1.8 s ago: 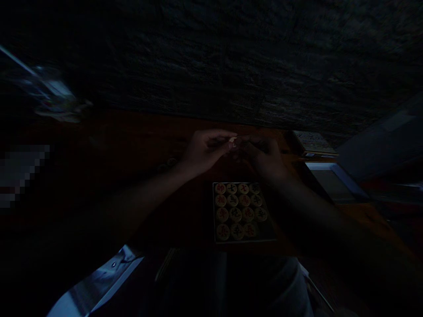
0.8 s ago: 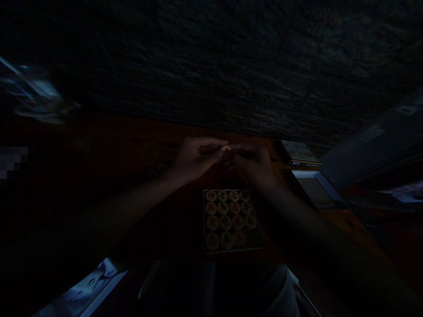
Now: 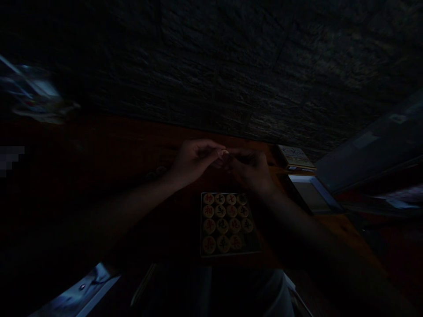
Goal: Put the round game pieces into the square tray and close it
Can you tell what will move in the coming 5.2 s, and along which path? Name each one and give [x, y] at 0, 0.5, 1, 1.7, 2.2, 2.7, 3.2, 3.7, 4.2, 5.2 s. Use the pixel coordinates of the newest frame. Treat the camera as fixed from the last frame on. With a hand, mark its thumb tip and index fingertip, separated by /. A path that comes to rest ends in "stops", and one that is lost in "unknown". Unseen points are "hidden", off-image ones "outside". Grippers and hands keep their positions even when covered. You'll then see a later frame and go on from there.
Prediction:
left hand: [230, 152]/[227, 151] [230, 160]/[229, 150] [231, 158]/[230, 153] [231, 162]/[229, 150] [229, 151]/[228, 148] [227, 150]/[226, 150] [228, 154]/[228, 150] [228, 149]/[227, 147] [227, 149]/[226, 147] [229, 149]/[229, 161]
right hand: [220, 156]/[220, 157] [223, 152]/[222, 157] [224, 152]/[223, 160] [222, 156]/[223, 155] [222, 155]/[222, 154] [221, 157]/[224, 155] [223, 152]/[224, 155] [223, 152]/[224, 152] [224, 160]/[224, 150] [222, 163]/[220, 147]

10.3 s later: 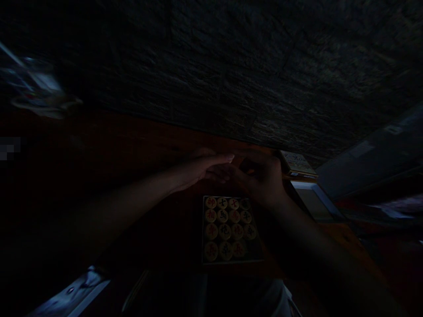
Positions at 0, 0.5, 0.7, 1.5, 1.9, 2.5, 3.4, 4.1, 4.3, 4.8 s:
left hand: [238, 156]/[232, 166] [237, 159]/[234, 164] [236, 158]/[235, 160] [236, 161]/[233, 147] [235, 153]/[235, 148] [237, 155]/[236, 148] [237, 154]/[236, 150] [234, 155]/[234, 149] [232, 147]/[234, 151] [231, 150]/[233, 151]
right hand: [229, 167]/[228, 154] [227, 167]/[228, 153] [229, 166]/[229, 153] [230, 158]/[233, 153] [231, 154]/[233, 157] [230, 156]/[232, 154] [230, 155]/[231, 158] [231, 158]/[232, 154] [232, 161]/[231, 154] [232, 164]/[230, 150]

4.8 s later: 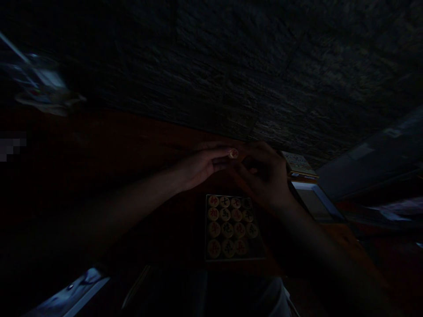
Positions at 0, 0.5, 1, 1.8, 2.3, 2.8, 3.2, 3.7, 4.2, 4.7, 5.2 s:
round wooden chess piece with red character: [233, 153] [235, 155] [245, 167] [239, 247] stops
round wooden chess piece: [166, 169] [166, 169] [166, 169] [166, 169] [166, 169] [166, 169] [166, 169] [198, 144] [237, 145] [228, 155] [229, 155]
left hand: [235, 150]/[236, 150] [239, 148]/[237, 158] [238, 142]/[239, 162] [233, 146]/[236, 161] [231, 145]/[235, 159] [192, 108]/[195, 115] [176, 163]/[171, 160] [202, 151]/[200, 144] [241, 145]/[238, 139] [233, 156]/[229, 149] [234, 161]/[232, 149]
right hand: [235, 163]/[233, 149] [233, 163]/[237, 157] [243, 174]/[244, 168] [252, 255]/[242, 248] [255, 261]/[237, 253] [258, 194]/[251, 190] [238, 146]/[234, 147] [237, 155]/[232, 154] [237, 150]/[232, 148] [227, 155]/[226, 153] [229, 156]/[229, 154]

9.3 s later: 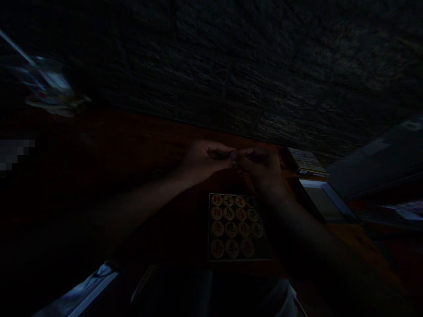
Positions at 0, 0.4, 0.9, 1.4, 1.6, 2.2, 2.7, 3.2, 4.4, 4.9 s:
left hand: [241, 162]/[238, 153] [240, 163]/[237, 154] [240, 151]/[236, 148] [241, 158]/[236, 148] [241, 161]/[236, 152] [236, 151]/[236, 149] [239, 157]/[235, 146] [240, 149]/[236, 147] [240, 157]/[237, 145] [241, 150]/[237, 148]

